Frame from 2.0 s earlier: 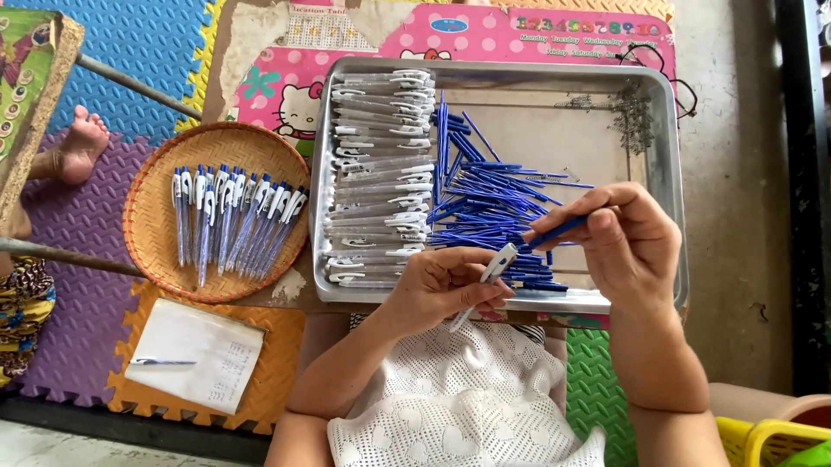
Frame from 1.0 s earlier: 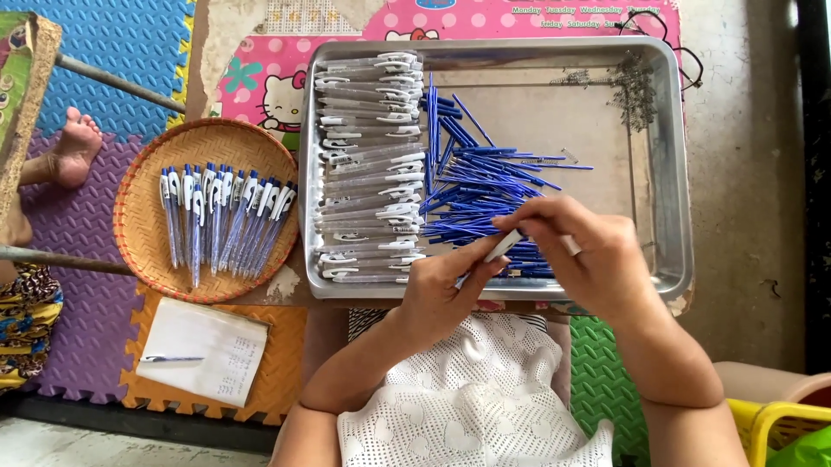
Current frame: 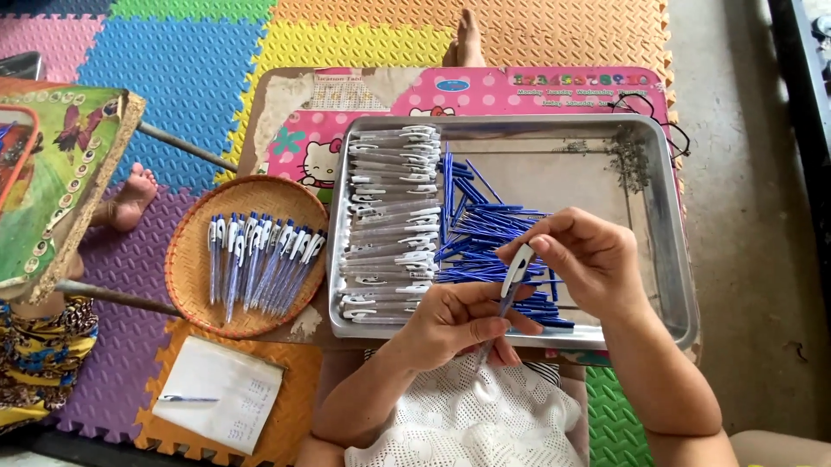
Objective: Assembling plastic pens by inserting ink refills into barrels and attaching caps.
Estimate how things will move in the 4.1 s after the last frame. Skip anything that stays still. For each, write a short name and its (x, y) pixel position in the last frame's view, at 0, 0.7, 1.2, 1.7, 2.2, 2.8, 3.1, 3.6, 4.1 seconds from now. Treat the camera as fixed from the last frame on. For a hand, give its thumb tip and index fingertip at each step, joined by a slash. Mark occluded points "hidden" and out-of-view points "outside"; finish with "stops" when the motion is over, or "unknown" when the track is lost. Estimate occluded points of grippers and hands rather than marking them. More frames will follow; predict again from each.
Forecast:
clear pen barrel with white clip: (505, 302) (487, 313) (510, 342) (236, 247) hidden hidden hidden hidden hidden
blue pen plunger cap: (532, 246) (525, 293) (546, 325) hidden hidden hidden hidden hidden hidden
left hand: (506, 329)/(529, 293) (486, 324)/(495, 299) (493, 357)/(506, 328) (265, 252)/(254, 237) (238, 273)/(230, 260) (380, 187)/(394, 184) (410, 182)/(427, 167) (412, 173)/(414, 169) (496, 195)/(497, 187)
right hand: (532, 242)/(519, 244) (533, 308)/(489, 286) (506, 352)/(505, 324) (568, 286)/(579, 252) (552, 285)/(554, 258) (549, 299)/(547, 274) (545, 302)/(542, 276) (486, 186)/(484, 165) (574, 169)/(568, 147)

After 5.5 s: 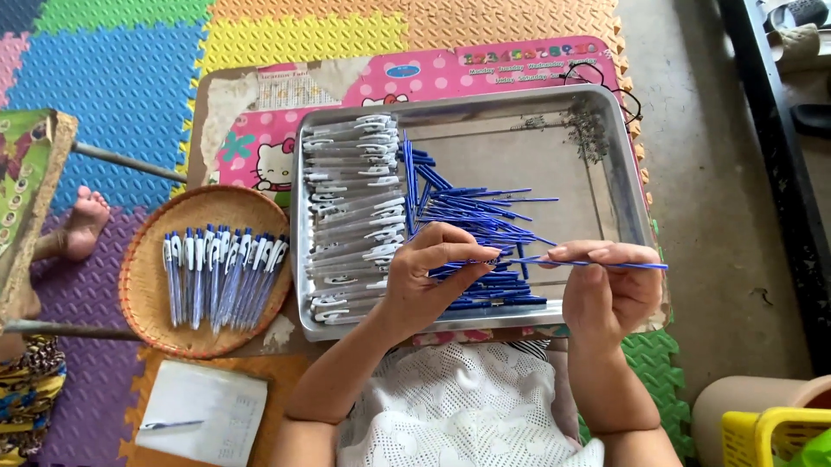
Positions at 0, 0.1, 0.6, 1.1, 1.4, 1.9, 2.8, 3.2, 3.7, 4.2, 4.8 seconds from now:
thin blue ink refill: (591, 263) (579, 263) (560, 268) (548, 265) (549, 267) (521, 271) (463, 307) hidden hidden hidden hidden
clear pen barrel with white clip: hidden hidden hidden hidden hidden (370, 263) (408, 326) (404, 314) (395, 307) (388, 302) (400, 290)
blue pen plunger cap: hidden hidden hidden hidden hidden hidden hidden hidden hidden (545, 269) (567, 262)
left hand: (488, 270)/(493, 254) (486, 273)/(493, 259) (489, 277)/(495, 267) (411, 266)/(417, 249) (375, 272)/(378, 252) (381, 273)/(374, 258) (424, 339)/(422, 323) (423, 325)/(420, 304) (403, 314)/(409, 301) (397, 309)/(413, 300) (400, 299)/(417, 268)
right hand: (597, 270)/(601, 263) (585, 267)/(589, 261) (557, 271)/(561, 267) (558, 269)/(548, 260) (560, 272)/(550, 262) (529, 272)/(521, 264) (455, 316)/(451, 296) (420, 325)/(401, 286) (527, 272)/(528, 246) (565, 288)/(537, 253) (582, 281)/(548, 241)

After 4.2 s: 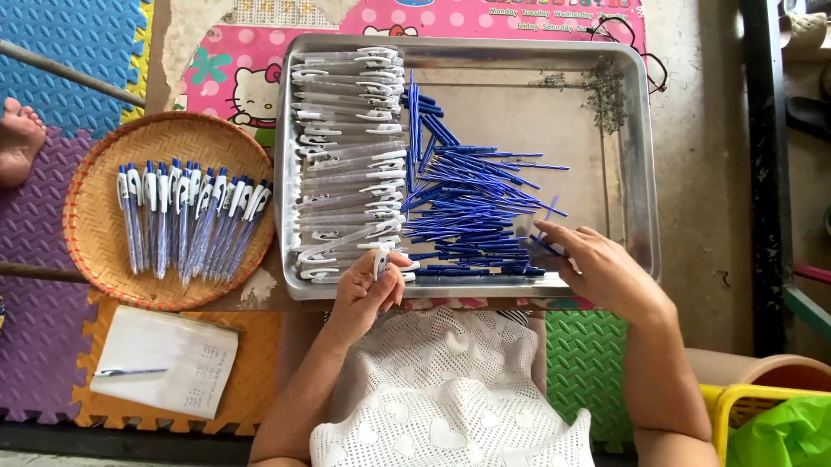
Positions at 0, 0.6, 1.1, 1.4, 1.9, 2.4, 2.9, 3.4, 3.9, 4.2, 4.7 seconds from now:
clear pen barrel with white clip: (380, 266) (396, 254) (421, 270) (417, 267) (422, 272) (408, 253) (431, 266) (440, 267) (458, 275) (467, 267) (463, 261)
blue pen plunger cap: (545, 243) (570, 237) (474, 265) (468, 264) (469, 271) (473, 251) (492, 236) (491, 221) (487, 231) (495, 220) (487, 213)
left hand: (390, 273)/(407, 265) (396, 264)/(415, 232) (448, 287)/(443, 277) (447, 280)/(443, 277) (447, 286)/(452, 277) (437, 274)/(442, 261) (441, 276)/(463, 255) (447, 281)/(472, 273) (465, 293)/(491, 288) (476, 280)/(501, 272) (475, 277)/(499, 275)
right hand: (564, 263)/(539, 225) (583, 258)/(554, 214) (476, 274)/(481, 253) (476, 271)/(466, 255) (476, 274)/(458, 263) (483, 256)/(470, 242) (502, 235)/(493, 219) (499, 218)/(489, 206) (481, 237)/(466, 238) (490, 224)/(475, 233) (481, 217)/(462, 227)

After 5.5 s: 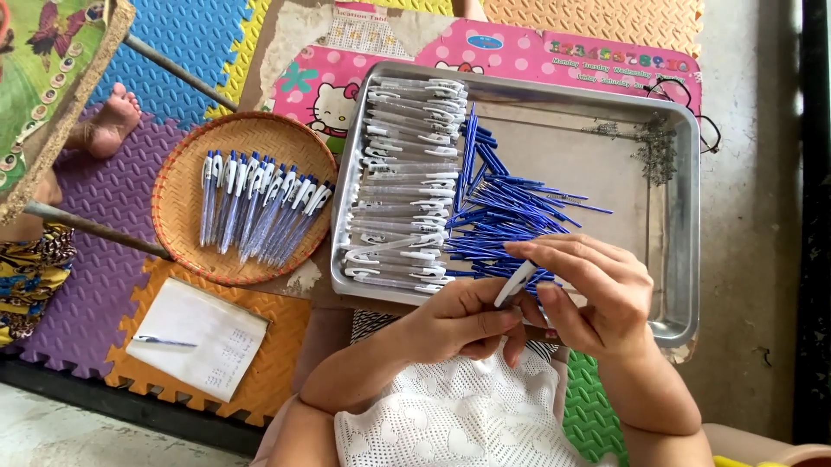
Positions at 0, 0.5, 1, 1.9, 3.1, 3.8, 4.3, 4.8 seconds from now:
clear pen barrel with white clip: (509, 291) (516, 281) (524, 315) (245, 198) hidden hidden hidden hidden
blue pen plunger cap: (544, 250) (548, 260) (565, 300) hidden hidden hidden hidden hidden
thin blue ink refill: hidden hidden hidden hidden hidden (696, 273) (691, 287) (677, 276)
left hand: (513, 313)/(538, 316) (507, 298)/(517, 298) (513, 325)/(537, 313) (267, 199)/(249, 179) (505, 198)/(494, 186) (549, 192)/(552, 188) (535, 185)/(539, 181) (541, 204)/(545, 200)
right hand: (534, 285)/(518, 248) (500, 283)/(478, 266) (544, 306)/(509, 307) (601, 271)/(624, 244) (564, 263)/(556, 257) (698, 309)/(696, 293) (672, 305)/(677, 303) (693, 297)/(694, 289)

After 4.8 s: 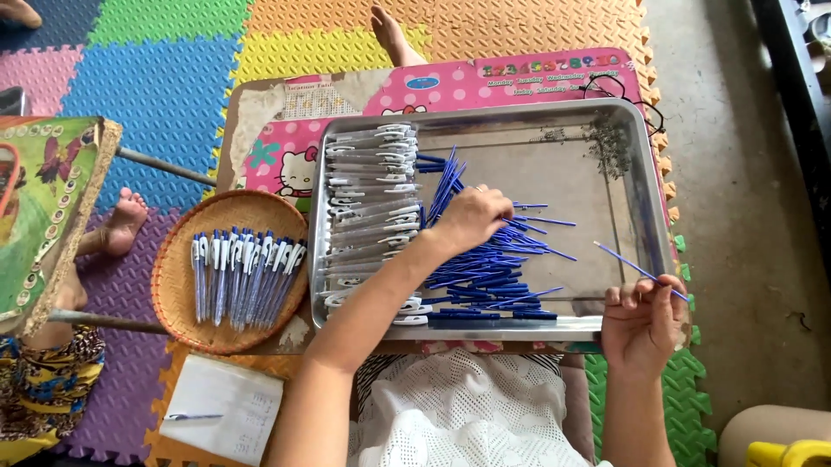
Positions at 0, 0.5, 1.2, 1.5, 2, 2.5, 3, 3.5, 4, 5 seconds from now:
thin blue ink refill: (643, 272) (642, 266) (605, 269) (533, 264) (479, 272) hidden hidden hidden hidden hidden
clear pen barrel with white clip: hidden hidden (364, 213) (395, 271) (424, 293) (432, 307) (424, 303) (425, 304) (419, 301) (447, 299)
blue pen plunger cap: hidden hidden hidden hidden hidden hidden hidden hidden (527, 249) (486, 305)
left hand: (506, 225)/(508, 221) (369, 174)/(388, 158) (374, 225)/(367, 214) (401, 286)/(395, 266) (414, 303)/(419, 290) (436, 324)/(428, 308) (431, 320)/(420, 279) (429, 318)/(417, 275) (428, 315)/(419, 272) (459, 322)/(448, 281)
right hand: (664, 290)/(662, 282) (668, 281)/(667, 270) (631, 271)/(625, 259) (553, 268)/(543, 260) (490, 274)/(470, 268) (446, 303)/(437, 275) (546, 250)/(542, 236) (534, 239)/(527, 224) (527, 260)/(515, 244) (504, 300)/(492, 291)

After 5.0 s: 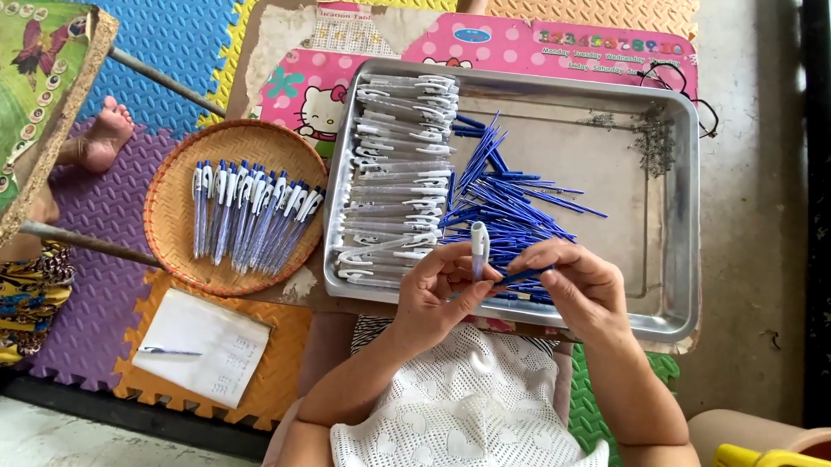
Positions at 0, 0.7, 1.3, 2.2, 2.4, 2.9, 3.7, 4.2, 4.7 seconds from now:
clear pen barrel with white clip: (478, 265) (480, 254) (502, 292) (501, 286) (503, 269) (518, 246) (511, 294) (501, 242) (515, 221)
blue pen plunger cap: (522, 276) (524, 278) (570, 228) (538, 215) (538, 198) (567, 153) (704, 175) (514, 265) hidden
left hand: (487, 289)/(482, 246) (487, 278)/(486, 235) (494, 305)/(527, 276) (492, 296)/(531, 270) (498, 274)/(530, 245) (512, 247)/(556, 221) (496, 306)/(542, 289) (471, 240)/(476, 242) (493, 249)/(491, 258)
right hand: (543, 274)/(531, 263) (545, 281)/(530, 267) (582, 224)/(565, 206) (543, 199)/(523, 210) (543, 174)/(526, 190) (574, 123)/(559, 143) (752, 162)/(736, 152) (518, 243)/(495, 236) (519, 255)/(503, 247)

